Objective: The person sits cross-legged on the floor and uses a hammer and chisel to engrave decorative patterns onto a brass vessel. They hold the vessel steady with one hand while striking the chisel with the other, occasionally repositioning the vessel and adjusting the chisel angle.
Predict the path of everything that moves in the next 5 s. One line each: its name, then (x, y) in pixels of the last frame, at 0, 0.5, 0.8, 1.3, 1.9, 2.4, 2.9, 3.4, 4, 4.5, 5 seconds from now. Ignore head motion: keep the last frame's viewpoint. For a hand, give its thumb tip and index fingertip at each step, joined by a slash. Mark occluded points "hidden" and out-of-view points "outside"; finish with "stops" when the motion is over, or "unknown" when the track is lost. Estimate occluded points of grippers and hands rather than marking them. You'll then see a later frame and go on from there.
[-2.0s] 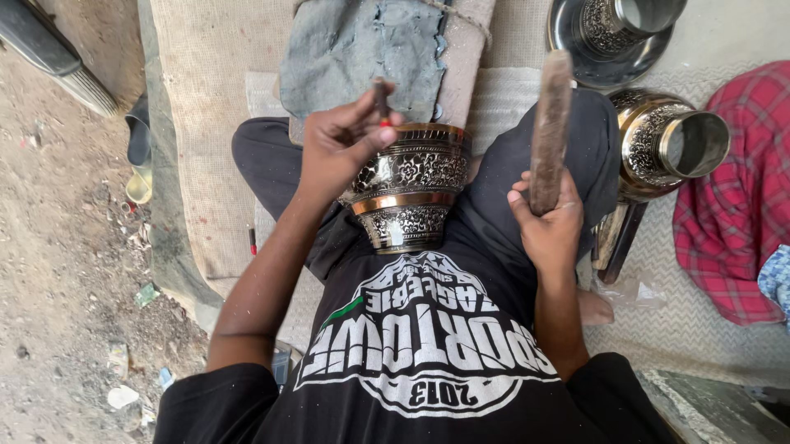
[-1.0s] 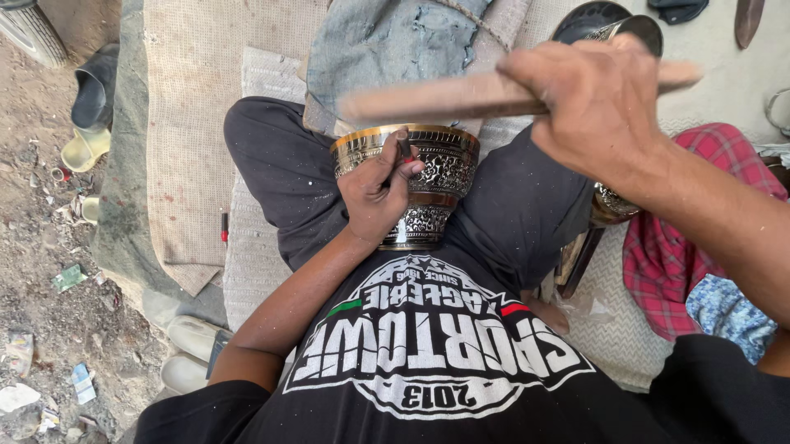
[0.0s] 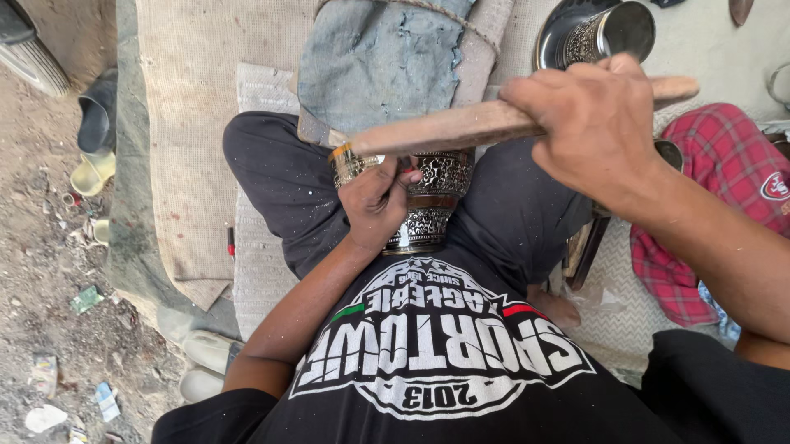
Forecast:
wooden mallet stick: (518, 117) (489, 110) (517, 129) (506, 102) (534, 94) (499, 90) (512, 73) (503, 126) (501, 74) (530, 139) (527, 88)
small metal chisel with red band: (405, 166) (404, 163) (402, 163) (394, 157) (407, 143) (420, 149) (432, 153) (438, 163) (428, 162) stops
engraved black and brass bowl-shaped vessel: (412, 189) (411, 187) (412, 186) (407, 183) (412, 188) (431, 193) (455, 196) (461, 200) (444, 206) stops
left hand: (398, 173)/(402, 143) (404, 169)/(406, 148) (402, 166)/(406, 147) (401, 161)/(392, 134) (412, 154)/(406, 117) (419, 159)/(423, 124) (438, 162)/(437, 136) (442, 165)/(445, 135) (429, 171)/(433, 144) stops
right hand: (544, 113)/(514, 99) (528, 135)/(516, 110) (536, 132)/(519, 119) (532, 107)/(506, 89) (556, 107)/(550, 90) (541, 111)/(520, 89) (537, 125)/(531, 91) (543, 126)/(523, 90) (541, 134)/(535, 111) (547, 139)/(538, 127) (533, 146)/(526, 118)

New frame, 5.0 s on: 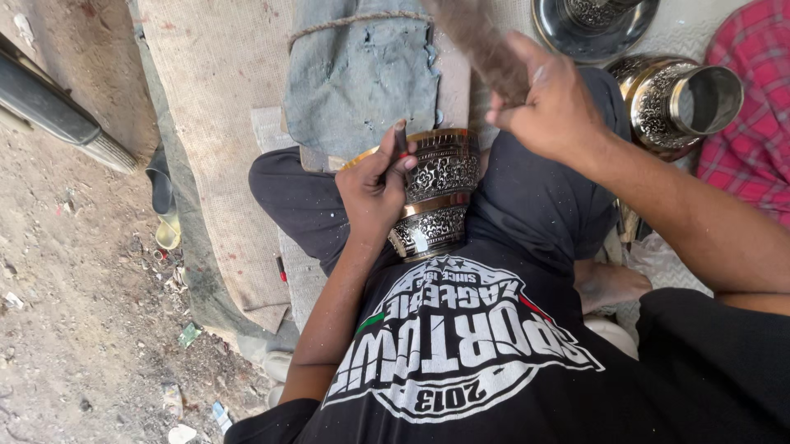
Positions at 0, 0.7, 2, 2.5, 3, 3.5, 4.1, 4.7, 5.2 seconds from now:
wooden mallet stick: (484, 47) (511, 57) (556, 62) (504, 123) (514, 115) (566, 117) (651, 108) (629, 121) (560, 166)
small metal chisel with red band: (401, 146) (426, 140) (438, 147) (439, 151) (446, 147) (459, 144) (501, 143) (505, 147) (511, 150)
engraved black and brass bowl-shaped vessel: (420, 194) (424, 198) (421, 205) (420, 210) (420, 211) (433, 208) (462, 200) (468, 200) (484, 200)
left hand: (406, 159)/(401, 124) (431, 154)/(429, 122) (431, 159)/(438, 149) (432, 160)/(441, 154) (440, 163)/(445, 154) (455, 155)/(465, 141) (482, 156)/(515, 130) (481, 159)/(509, 144) (497, 164)/(518, 146)
right hand: (506, 107)/(491, 79) (518, 121)/(515, 91) (526, 147)/(527, 119) (536, 145)/(535, 119) (555, 147)/(548, 130) (550, 146)/(552, 127) (569, 171)/(587, 139) (565, 184)/(581, 156) (570, 197)/(591, 166)

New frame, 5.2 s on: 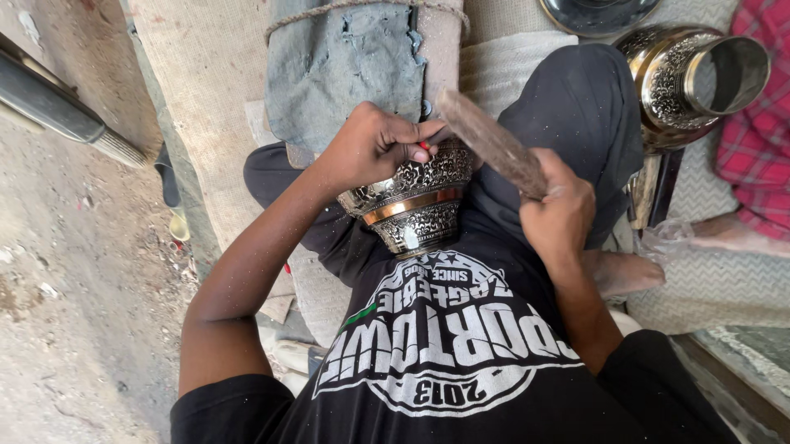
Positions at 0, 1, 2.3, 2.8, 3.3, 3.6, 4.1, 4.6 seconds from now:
wooden mallet stick: (500, 150) (586, 116) (595, 136) (546, 153) (583, 143) (555, 152) (562, 152) (565, 153)
small metal chisel with red band: (434, 139) (462, 130) (474, 137) (480, 134) (482, 133) (486, 132) (489, 133) (462, 153)
engraved black and brass bowl-shaped vessel: (410, 195) (440, 186) (445, 181) (449, 177) (451, 175) (453, 176) (451, 180) (446, 191)
left hand: (422, 155)/(440, 134) (453, 145)/(466, 130) (458, 155)/(465, 146) (457, 150)/(481, 137) (454, 143)/(500, 121) (456, 140)/(504, 118) (461, 147)/(486, 141) (458, 171)/(481, 137)
right hand: (514, 184)/(531, 149) (541, 173)/(565, 134) (550, 191)/(560, 166) (548, 195)/(563, 172) (553, 202)/(562, 173) (552, 194)/(571, 165) (554, 189)/(573, 158) (549, 203)/(565, 187)

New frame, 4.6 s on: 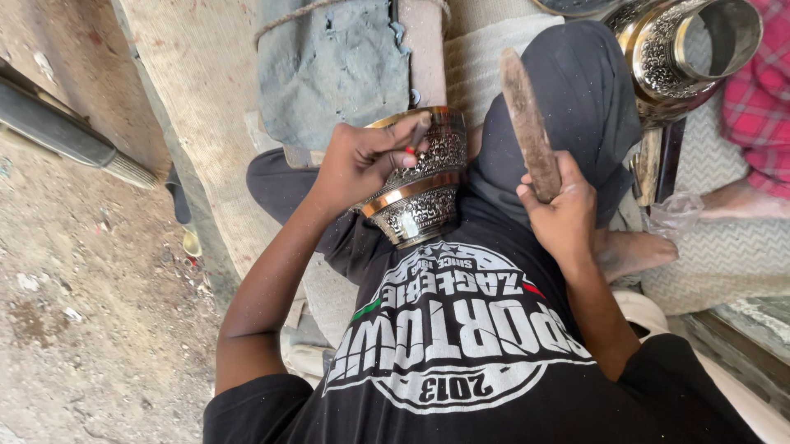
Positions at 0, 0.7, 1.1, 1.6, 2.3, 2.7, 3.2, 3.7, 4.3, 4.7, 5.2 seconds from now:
wooden mallet stick: (531, 133) (558, 151) (485, 163) (541, 142) (477, 168) (484, 169) (494, 138) (533, 120) (536, 120) (530, 125) (485, 145)
small metal chisel with red band: (416, 139) (417, 169) (404, 166) (411, 163) (399, 162) (411, 159) (418, 154) stops
engraved black and brass bowl-shaped vessel: (405, 179) (385, 185) (381, 187) (388, 189) (374, 186) (385, 181) (395, 176) (394, 177) (391, 179) stops
left hand: (417, 159)/(431, 122) (389, 179)/(409, 176) (383, 172)/(412, 149) (385, 174)/(417, 152) (380, 170)/(407, 155) (388, 169)/(409, 160) (404, 168)/(425, 137) (410, 167)/(422, 135) (401, 166)/(417, 134) stops
right hand: (520, 186)/(534, 168) (513, 194)/(520, 168) (515, 178)/(522, 149) (518, 186)/(529, 161) (503, 188)/(511, 163) (512, 191)/(516, 167) (525, 172)/(530, 141) (528, 160)/(535, 131) (521, 168)/(527, 134) (512, 172)/(518, 140) (525, 174)/(520, 142)

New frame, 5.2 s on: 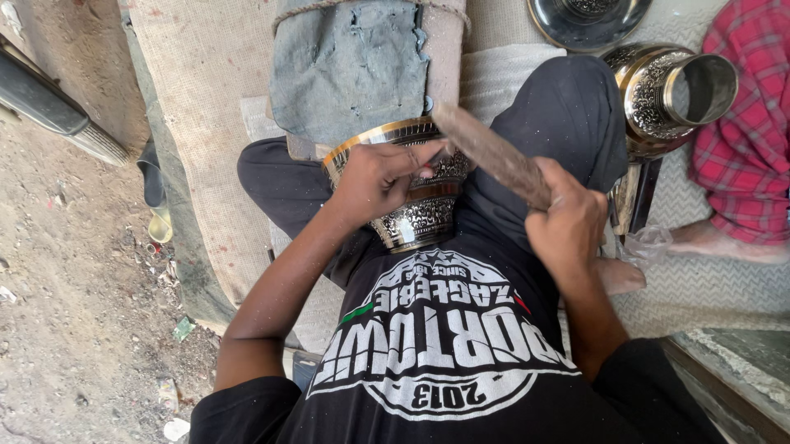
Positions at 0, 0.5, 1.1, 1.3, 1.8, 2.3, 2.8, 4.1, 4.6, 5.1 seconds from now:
wooden mallet stick: (500, 159) (537, 130) (543, 122) (539, 123) (531, 96) (540, 93) (590, 18) (509, 30) (505, 91) (515, 66)
small metal chisel with red band: (436, 158) (436, 146) (426, 144) (425, 143) (432, 131) (427, 121) (424, 121) (418, 122) (419, 128) (401, 131)
engraved black and brass bowl-shaped vessel: (404, 184) (415, 181) (415, 175) (415, 173) (412, 170) (412, 167) (418, 166) (409, 174) (407, 177) (404, 185)
left hand: (413, 169)/(444, 142) (413, 162)/(440, 129) (417, 156)/(439, 114) (416, 153)/(439, 113) (414, 152)/(438, 113) (426, 136)/(426, 97) (428, 132)/(423, 97) (415, 138)/(413, 103) (419, 139)/(415, 106) (412, 144)/(394, 110)
right hand: (536, 191)/(535, 160) (569, 146)/(565, 116) (567, 135)/(562, 102) (561, 137)/(556, 109) (540, 131)/(544, 99) (579, 110)/(561, 76) (542, 67)/(556, 27) (530, 91)/(511, 68) (537, 97)/(515, 72) (526, 123)/(541, 85)

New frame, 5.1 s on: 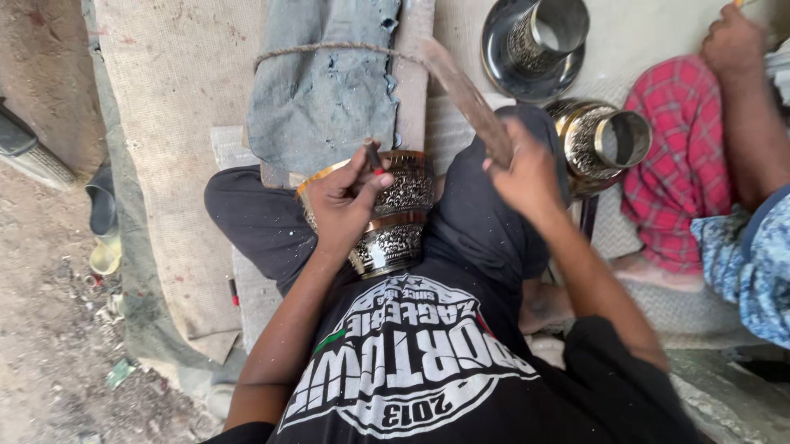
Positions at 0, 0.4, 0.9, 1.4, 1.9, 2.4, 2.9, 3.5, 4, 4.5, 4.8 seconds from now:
wooden mallet stick: (475, 111) (472, 189) (472, 146) (474, 156) (430, 74) (379, 76) (399, 84) (390, 94) (381, 120) (399, 115) (362, 97)
small metal chisel with red band: (374, 163) (333, 130) (281, 150) (312, 155) (325, 163) (324, 161) (328, 163) (328, 163) (326, 164) (306, 170) (306, 171)
engraved black and brass bowl-shaped vessel: (377, 212) (376, 213) (357, 217) (347, 215) (335, 217) (343, 212) (353, 208) (357, 206) (353, 208) (341, 211) (335, 212)
left hand: (384, 175)/(368, 143) (352, 150)/(334, 115) (301, 172)/(282, 140) (328, 175)/(309, 134) (331, 179)/(321, 145) (336, 174)/(320, 143) (340, 171)/(327, 144) (340, 173)/(328, 149) (336, 174)/(331, 167) (322, 178)/(302, 153) (314, 179)/(293, 153)
right hand: (486, 160)/(497, 128) (469, 216)/(482, 192) (452, 174)/(466, 162) (443, 198)/(462, 171) (421, 141)/(426, 89) (417, 107)/(401, 69) (409, 127)/(386, 74) (409, 127)/(393, 101) (425, 127)/(405, 110) (444, 127)/(419, 105) (423, 103)/(405, 89)

